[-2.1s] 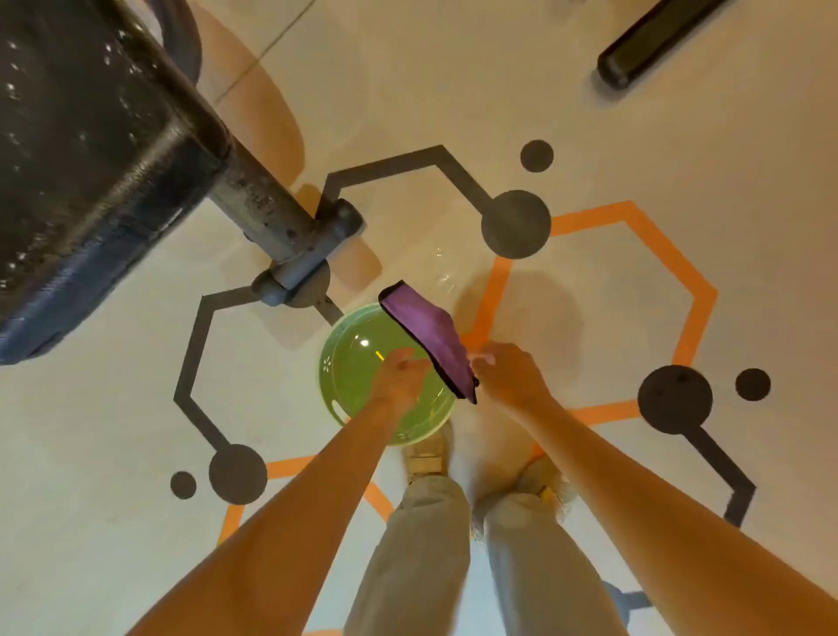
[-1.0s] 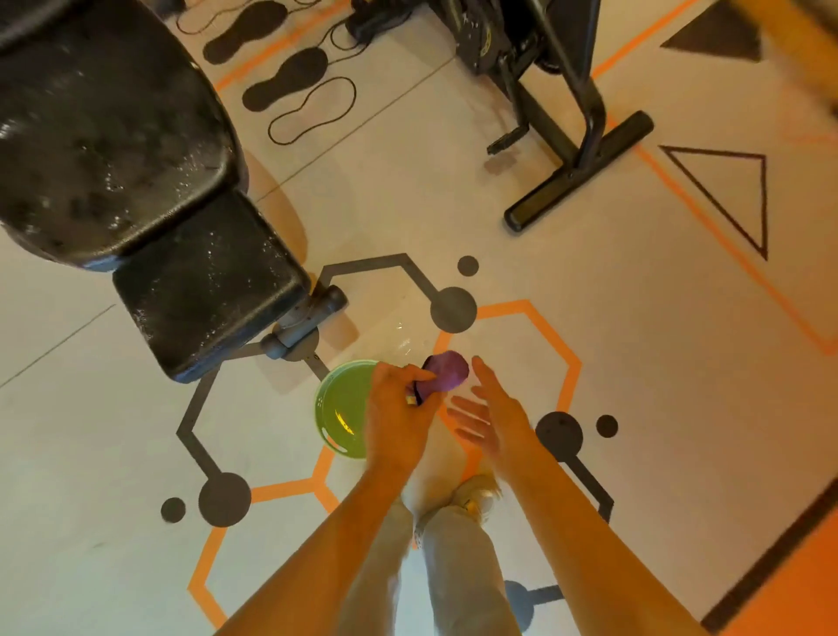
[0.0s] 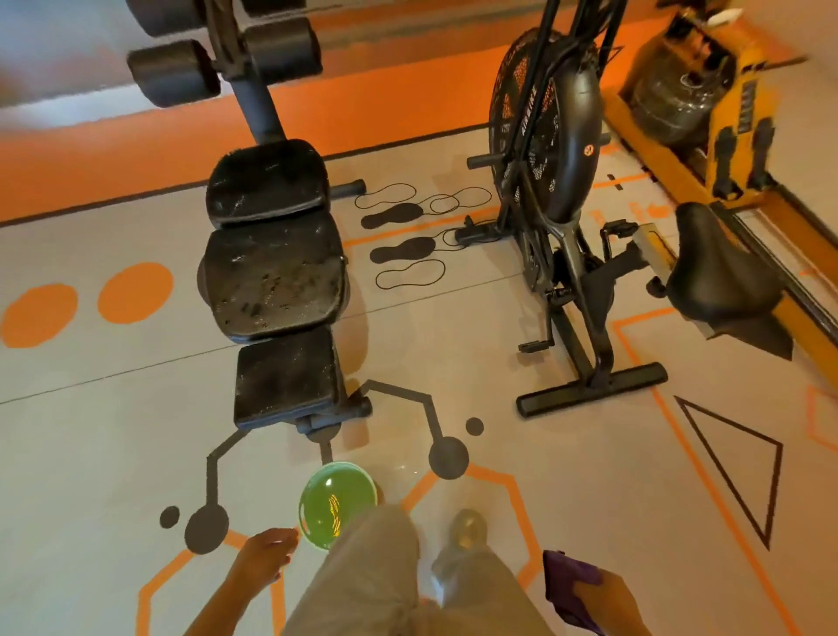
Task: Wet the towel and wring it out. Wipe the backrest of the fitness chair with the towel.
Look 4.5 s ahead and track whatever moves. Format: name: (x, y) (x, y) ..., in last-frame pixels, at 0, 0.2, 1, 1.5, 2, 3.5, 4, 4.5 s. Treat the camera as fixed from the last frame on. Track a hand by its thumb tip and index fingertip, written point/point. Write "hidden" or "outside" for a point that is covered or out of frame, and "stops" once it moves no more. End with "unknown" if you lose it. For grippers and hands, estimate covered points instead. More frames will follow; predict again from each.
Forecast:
purple towel with black trim: (571, 586) (572, 486) (551, 292) (462, 162) (390, 130) (298, 142) (293, 140) (297, 149)
left hand: (292, 547)/(297, 547) (327, 547)/(327, 549) (376, 264)/(381, 267) (370, 270)/(373, 259) (310, 198)/(312, 201) (277, 162)/(268, 156) stops
right hand: (573, 577)/(595, 570) (582, 487)/(576, 485) (547, 285)/(548, 291) (458, 155)/(463, 162) (389, 122)/(395, 126) (295, 149)/(293, 140) (293, 147)/(291, 135) (299, 156)/(294, 147)

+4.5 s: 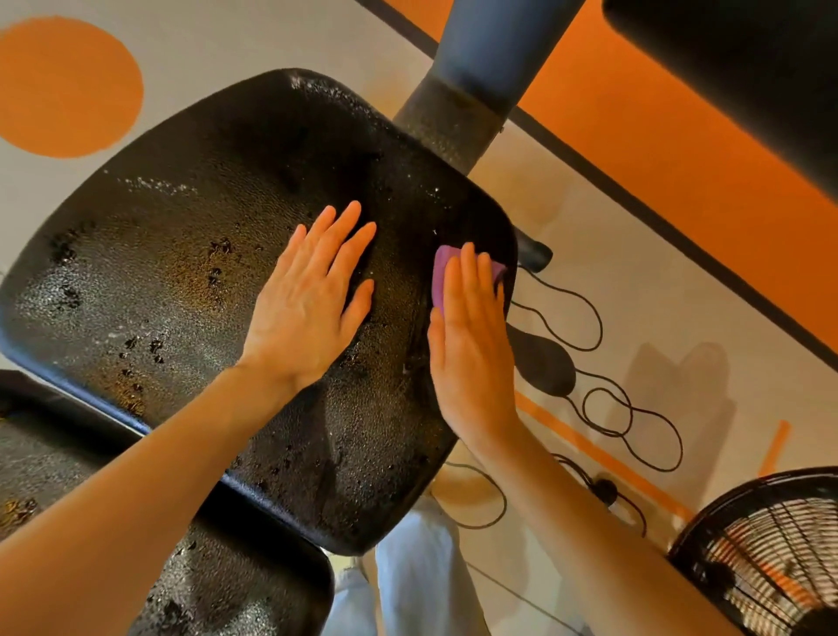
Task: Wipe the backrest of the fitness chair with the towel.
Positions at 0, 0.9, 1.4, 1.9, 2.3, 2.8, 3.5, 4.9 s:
purple towel with black trim: (460, 278) (452, 192) (444, 166) (387, 221) (378, 209) (368, 157) (324, 179) (286, 73)
left hand: (368, 278)/(363, 221) (331, 243)/(322, 184) (315, 240)/(299, 181) (316, 240)/(300, 181) (315, 239)/(299, 180) (310, 233)/(300, 172) (253, 203)/(226, 143) (255, 201)/(227, 141)
right hand: (442, 309)/(460, 258) (435, 221)/(454, 174) (421, 178)/(449, 134) (371, 253)/(386, 199) (361, 240)/(374, 184) (358, 184)/(366, 129) (309, 214)/(314, 152) (283, 100)/(274, 53)

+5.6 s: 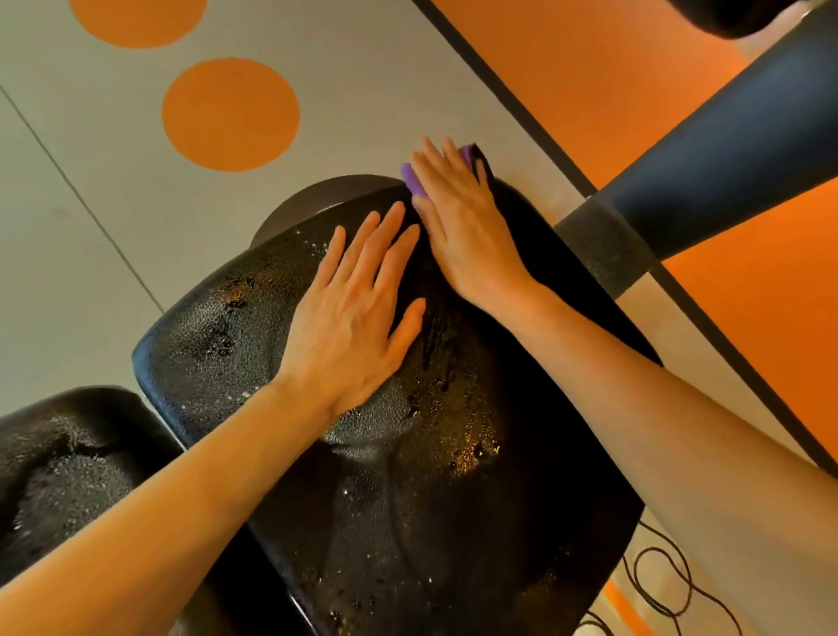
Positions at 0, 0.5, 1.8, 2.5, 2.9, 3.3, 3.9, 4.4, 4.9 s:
purple towel with black trim: (435, 174) (448, 255) (367, 244) (356, 232) (386, 198) (325, 224) (303, 223) (241, 241) (239, 301)
left hand: (422, 296)/(408, 223) (304, 349)/(268, 277) (304, 344)/(265, 274) (236, 372)/(189, 286) (175, 420)/(133, 341) stops
right hand: (425, 197)/(424, 150) (443, 294)/(434, 237) (364, 276)/(352, 220) (360, 258)/(349, 204) (376, 222)/(371, 184) (304, 253)/(299, 208) (291, 217)/(288, 222) (229, 255)/(228, 247) (238, 354)/(220, 292)

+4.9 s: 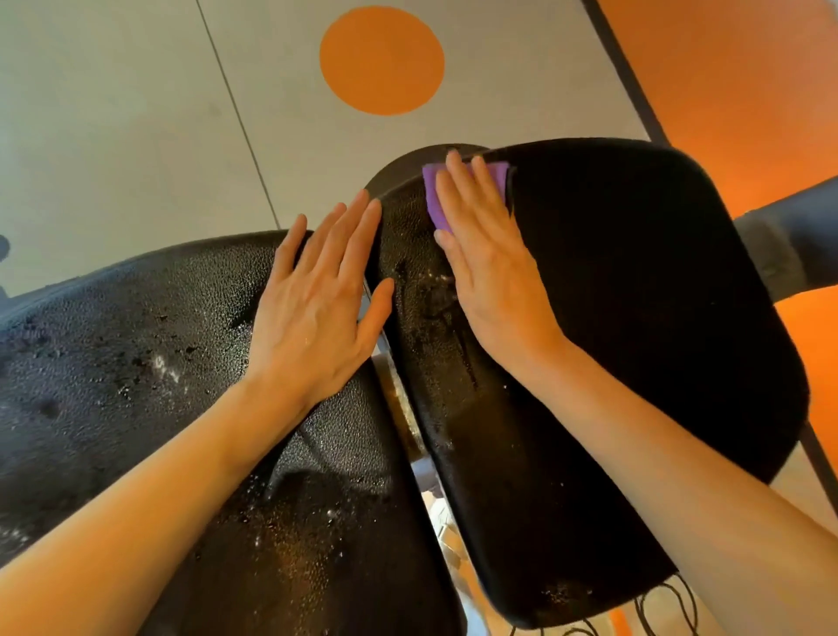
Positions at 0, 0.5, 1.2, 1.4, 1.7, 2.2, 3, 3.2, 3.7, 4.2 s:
purple towel with black trim: (465, 194) (458, 303) (403, 287) (383, 235) (425, 351) (420, 307) (438, 327) (488, 467) (501, 381) (531, 306)
left hand: (390, 275)/(369, 200) (373, 281)/(355, 202) (340, 300)/(314, 222) (339, 300)/(314, 225) (340, 301)/(317, 225) (340, 301)/(318, 227) (387, 456)/(379, 377) stops
right hand: (446, 240)/(448, 182) (448, 356)/(439, 294) (393, 342)/(372, 300) (373, 284)/(352, 236) (417, 395)/(393, 346) (408, 350)/(393, 297) (430, 375)/(418, 316) (476, 523)/(465, 456) (492, 412)/(489, 360) (527, 341)/(522, 289)

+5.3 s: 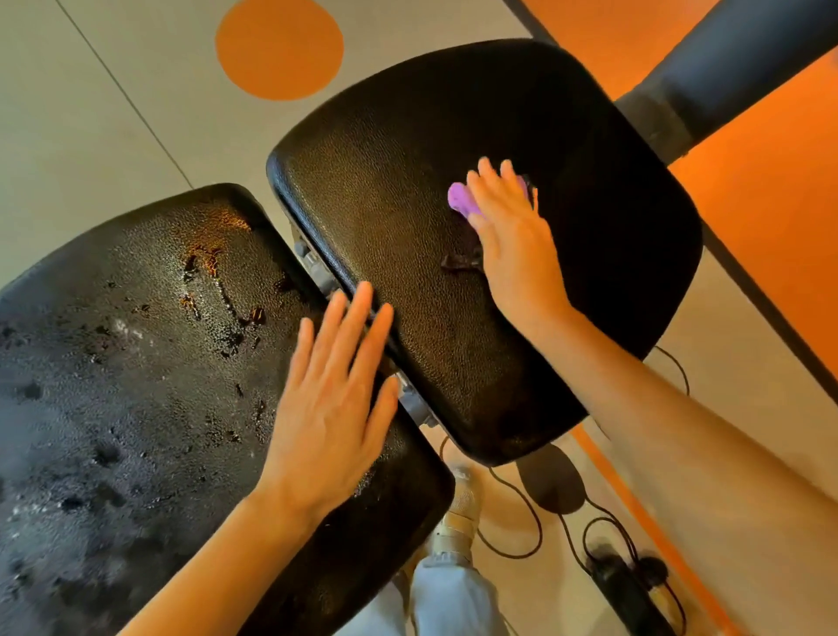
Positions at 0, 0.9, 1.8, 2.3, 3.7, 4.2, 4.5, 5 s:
purple towel with black trim: (481, 199) (504, 313) (507, 316) (512, 399) (635, 257) (622, 275) (715, 361) (668, 324)
left hand: (394, 376)/(385, 305) (435, 400)/(425, 330) (432, 402)/(426, 330) (445, 409)/(438, 329) (502, 419)/(528, 360) (502, 426)/(528, 366) (575, 418)/(603, 363) (632, 377)/(676, 344)
right hand: (482, 223)/(472, 181) (504, 343)/(489, 299) (504, 349)/(504, 293) (490, 427)/(509, 373) (634, 274)/(649, 229) (620, 290)/(642, 244) (735, 355)/(751, 326) (684, 335)/(696, 304)

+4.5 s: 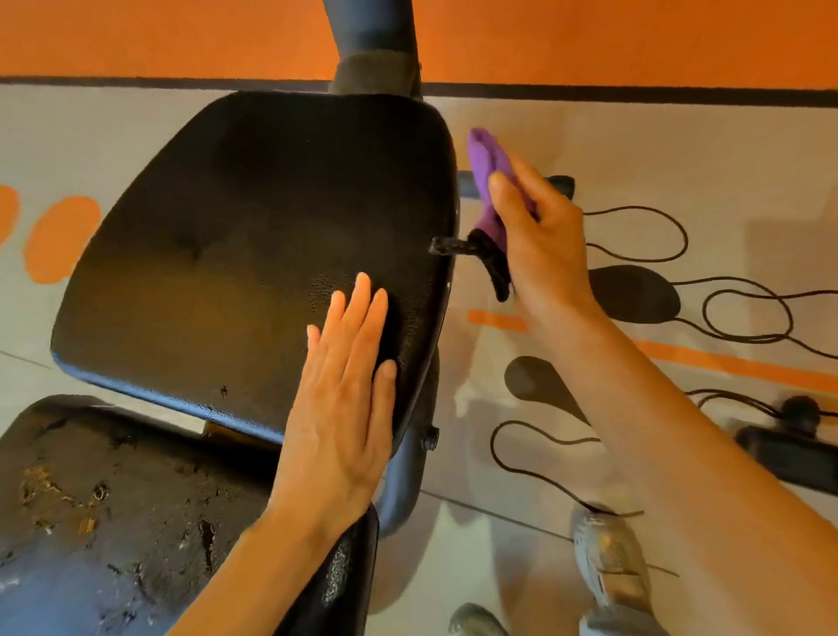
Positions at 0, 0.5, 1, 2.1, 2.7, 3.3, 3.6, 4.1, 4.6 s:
purple towel with black trim: (495, 197) (461, 201) (457, 197) (457, 162) (432, 318) (393, 426) (404, 409) (396, 432) (374, 512)
left hand: (388, 359)/(381, 289) (436, 276)/(447, 215) (436, 279)/(443, 219) (430, 273)/(438, 218) (368, 366)/(377, 305) (362, 370)/(371, 310) (340, 413)/(344, 345) (337, 413)/(343, 345) (274, 502)/(270, 428)
right hand: (497, 177)/(487, 142) (476, 198)/(470, 164) (458, 218)/(457, 182) (464, 186)/(453, 166) (434, 307)/(445, 275) (383, 430)/(408, 385) (393, 417)/(416, 375) (380, 448)/(407, 404) (370, 516)/(385, 456)

